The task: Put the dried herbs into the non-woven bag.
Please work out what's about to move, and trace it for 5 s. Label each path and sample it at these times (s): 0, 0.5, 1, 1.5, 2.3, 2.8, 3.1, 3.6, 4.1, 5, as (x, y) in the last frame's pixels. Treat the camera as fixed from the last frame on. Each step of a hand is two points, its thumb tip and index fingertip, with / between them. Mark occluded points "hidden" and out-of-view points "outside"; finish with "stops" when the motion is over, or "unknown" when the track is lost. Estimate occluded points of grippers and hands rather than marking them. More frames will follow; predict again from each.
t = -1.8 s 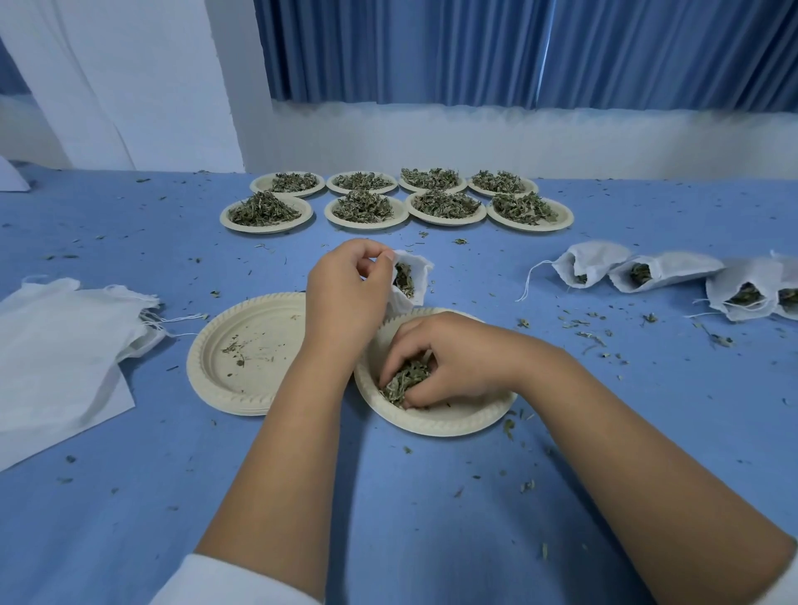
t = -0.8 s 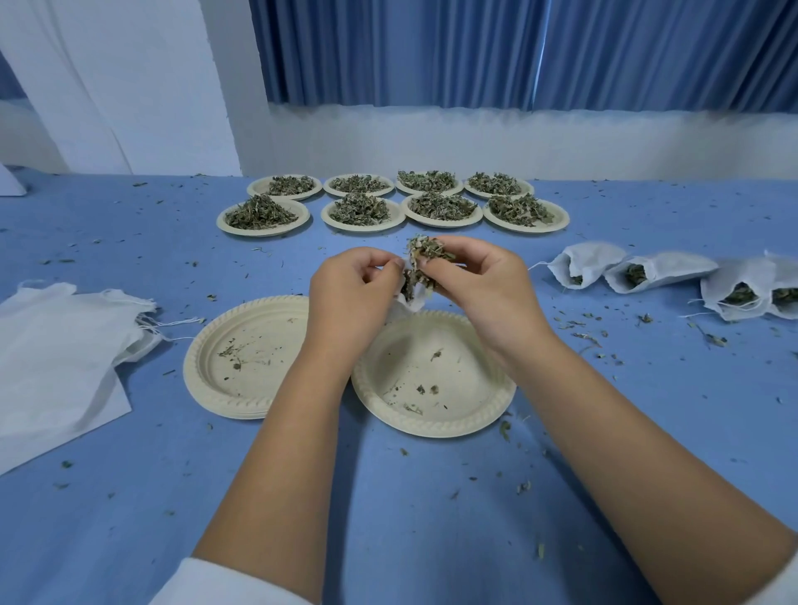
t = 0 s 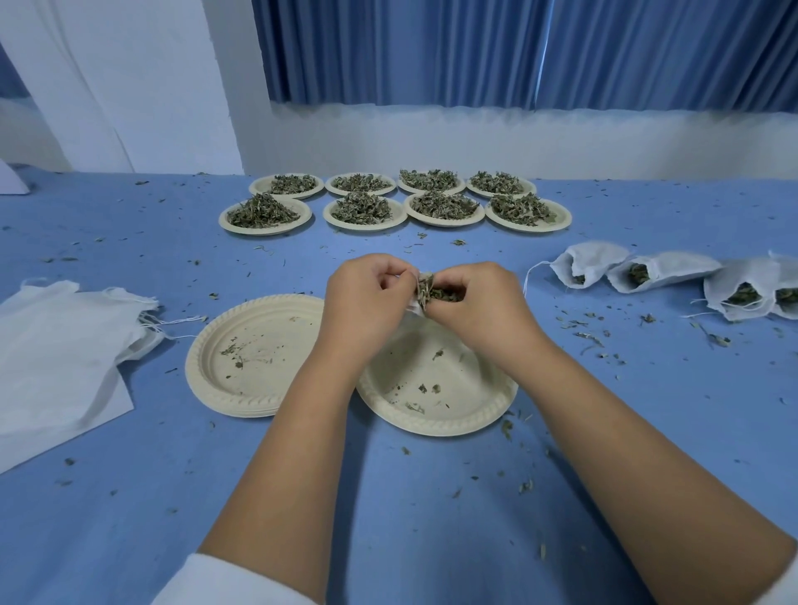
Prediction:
white non-woven drawstring bag: (416, 299) (414, 292) (417, 291) (423, 294) (413, 291) (421, 290) (435, 306) (409, 284) (408, 281) (427, 291)
clump of dried herbs: (435, 292) (427, 294) (422, 289) (429, 308) (425, 291) (429, 299) (437, 322) (416, 290) (413, 274) hidden
left hand: (410, 269)/(422, 276) (404, 267)/(417, 274) (411, 269)/(422, 277) (420, 271)/(427, 278) (414, 259)/(422, 269) (418, 261)/(430, 266) (439, 277)/(448, 285) (396, 247)/(406, 254) (392, 248)/(402, 254) (416, 260)/(426, 266)
right hand: (424, 302)/(421, 307) (407, 281)/(427, 271) (426, 285)/(413, 287) (419, 292)/(419, 288) (417, 281)/(431, 270) (418, 275)/(431, 271) (427, 300)/(426, 302) (424, 287)/(431, 298) (434, 276)/(442, 262) (419, 296)/(416, 301)

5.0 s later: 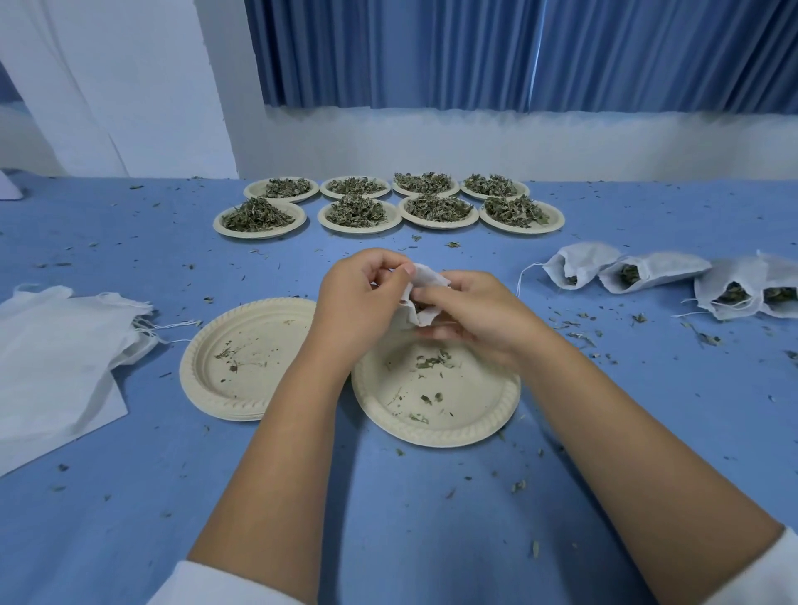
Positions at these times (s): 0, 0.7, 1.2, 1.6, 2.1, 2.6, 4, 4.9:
white non-woven drawstring bag: (420, 293) (402, 286) (406, 286) (407, 287) (397, 292) (400, 290) (405, 286) (410, 289)
pinch of dried herb crumbs: (431, 362) (431, 362) (398, 393) (394, 396) (411, 287) (410, 290) hidden hidden
left hand: (408, 263)/(419, 269) (381, 252)/(393, 261) (389, 253)/(399, 262) (389, 253)/(400, 261) (390, 256)/(402, 263) (392, 258)/(403, 264) (386, 254)/(397, 262) (402, 262)/(413, 272)
right hand: (412, 299)/(409, 303) (432, 339)/(418, 359) (409, 424)/(371, 384) (394, 402)/(381, 398) (413, 298)/(409, 282) (412, 284)/(407, 286) (408, 362)/(404, 367) (420, 300)/(405, 292)

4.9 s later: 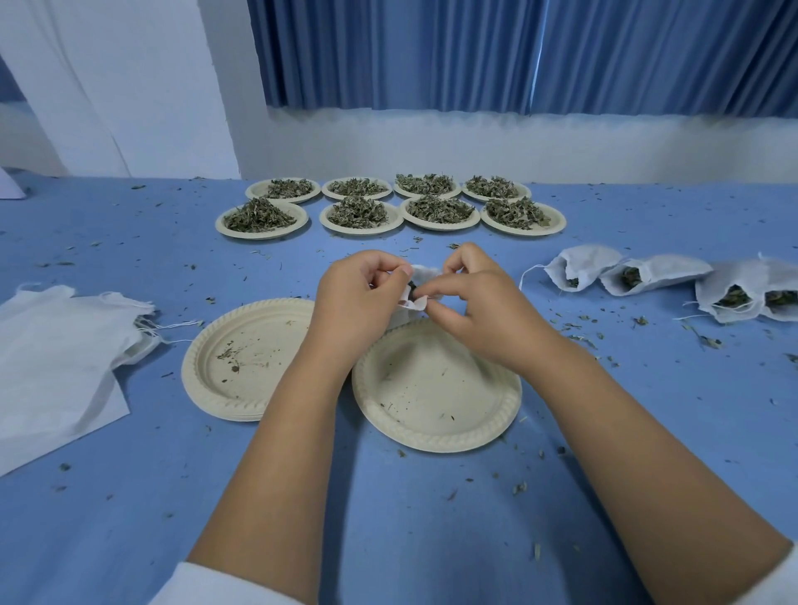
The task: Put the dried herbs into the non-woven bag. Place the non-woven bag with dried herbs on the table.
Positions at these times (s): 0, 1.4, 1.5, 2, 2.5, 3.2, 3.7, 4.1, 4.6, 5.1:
white non-woven drawstring bag: (413, 291) (439, 301) (449, 303) (512, 264) (517, 255) (522, 266) stops
beige paper plate: (436, 384) (436, 384) (436, 384) (436, 384) (438, 380) (290, 341) (248, 355) (200, 324) (205, 327) (213, 328)
stack of beige paper plates: (262, 359) (262, 359) (262, 359) (262, 359) (262, 359) (262, 359) (262, 359) (211, 335) stops
paper plate of dried herbs: (362, 217) (362, 217) (362, 217) (362, 217) (362, 217) (362, 217) (362, 217) (362, 217) (358, 216) (356, 234)
left hand: (405, 264)/(415, 273) (423, 273)/(434, 282) (438, 285)/(450, 293) (405, 313)/(397, 288) (384, 319)/(415, 310) (296, 293)/(309, 293) (310, 295)/(317, 283) (291, 277)/(300, 262) (262, 280)/(276, 263) (264, 276)/(277, 259)
right hand: (422, 301)/(407, 293) (427, 265)/(409, 304) (432, 275)/(418, 290) (526, 290)/(516, 267) (499, 269)/(502, 268) (360, 320)/(361, 312) (309, 393)/(305, 349) (308, 329)/(303, 319) (357, 251)/(366, 231) (358, 258)/(356, 246)

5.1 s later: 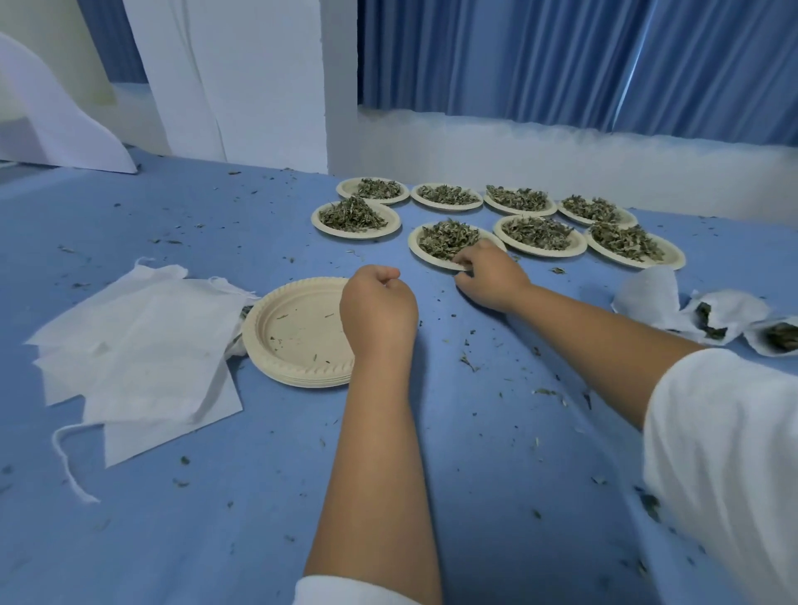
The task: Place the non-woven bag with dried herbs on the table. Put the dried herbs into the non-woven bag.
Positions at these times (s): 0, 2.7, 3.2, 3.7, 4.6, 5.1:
paper plate of dried herbs: (455, 246) (493, 366) stops
white non-woven drawstring bag: (156, 349) (386, 209) (397, 209) (494, 290) (510, 307) (507, 309)
left hand: (380, 284)/(391, 266) (381, 279)/(396, 265) (359, 234)/(371, 240) (485, 286)/(474, 289) (493, 318)/(491, 318) (491, 287)/(485, 295)
right hand: (458, 271)/(455, 258) (442, 227)/(434, 206) (498, 257)/(511, 235) (485, 284)/(476, 297) (495, 252)/(484, 260) (517, 255)/(498, 249)

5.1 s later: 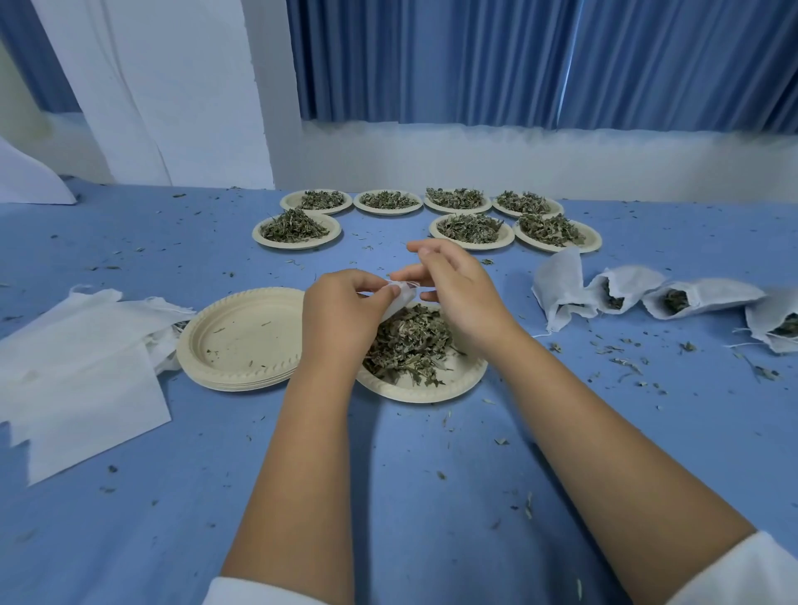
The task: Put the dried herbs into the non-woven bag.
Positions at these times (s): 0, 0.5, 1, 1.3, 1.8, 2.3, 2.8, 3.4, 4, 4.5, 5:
white non-woven drawstring bag: (400, 297) (387, 298) (383, 290) (380, 294) (385, 308) (384, 294) (372, 286) (387, 292) (398, 314) (383, 301) (390, 290)
clump of dried herbs: hidden hidden hidden hidden hidden hidden (404, 330) (413, 317) (413, 288) (406, 299) (410, 314)
left hand: (399, 280)/(394, 287) (391, 289)/(384, 283) (349, 273)/(358, 276) (364, 270)/(364, 271) (366, 273)/(377, 280) (404, 277)/(399, 301) (341, 263)/(353, 277) (370, 284)/(374, 303) (378, 299)/(381, 325) (365, 290)/(367, 320) (380, 298)/(378, 324)
right hand: (419, 249)/(403, 245) (393, 280)/(397, 295) (407, 291)/(405, 299) (397, 294)/(393, 298) (412, 289)/(405, 299) (399, 286)/(403, 288) (404, 290)/(404, 302) (405, 327)/(406, 316) (412, 297)/(409, 289) (407, 312)/(395, 285) (399, 327)/(394, 321)

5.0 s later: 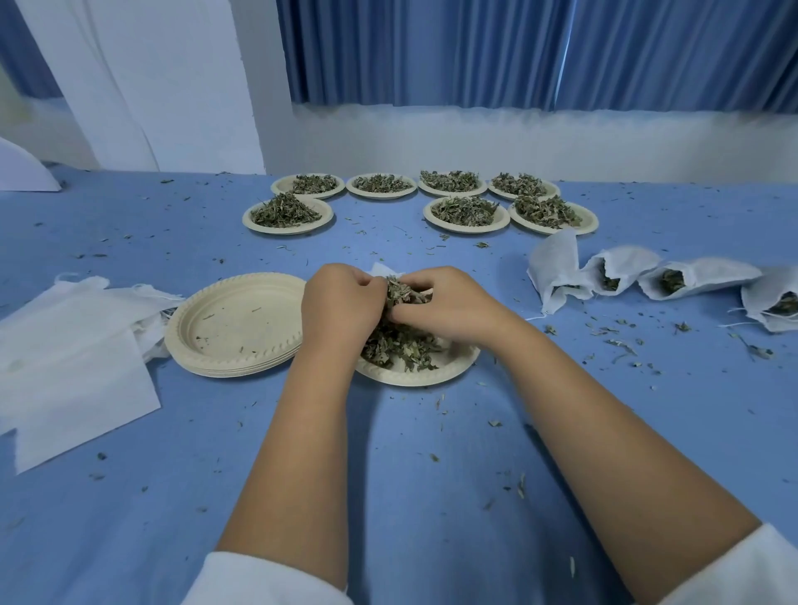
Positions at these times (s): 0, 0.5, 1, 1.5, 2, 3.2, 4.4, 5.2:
white non-woven drawstring bag: (382, 273) (375, 268) (378, 268) (379, 268) (364, 261) (379, 271) (407, 290) (379, 284)
clump of dried herbs: (403, 297) (410, 293) (398, 296) (402, 303) (387, 294) (389, 293) (402, 306) (378, 285)
left hand: (372, 281)/(370, 308) (390, 285)/(382, 313) (373, 272)/(373, 301) (378, 284)/(392, 298) (362, 268)/(374, 283) (364, 269)/(372, 279) (398, 275)/(413, 287) (351, 266)/(361, 286)
right hand: (392, 310)/(386, 305) (406, 292)/(409, 309) (394, 281)/(399, 280) (389, 290)/(399, 287) (397, 285)/(393, 285) (373, 318)/(394, 292) (390, 286)/(409, 291) (400, 343)/(394, 333)

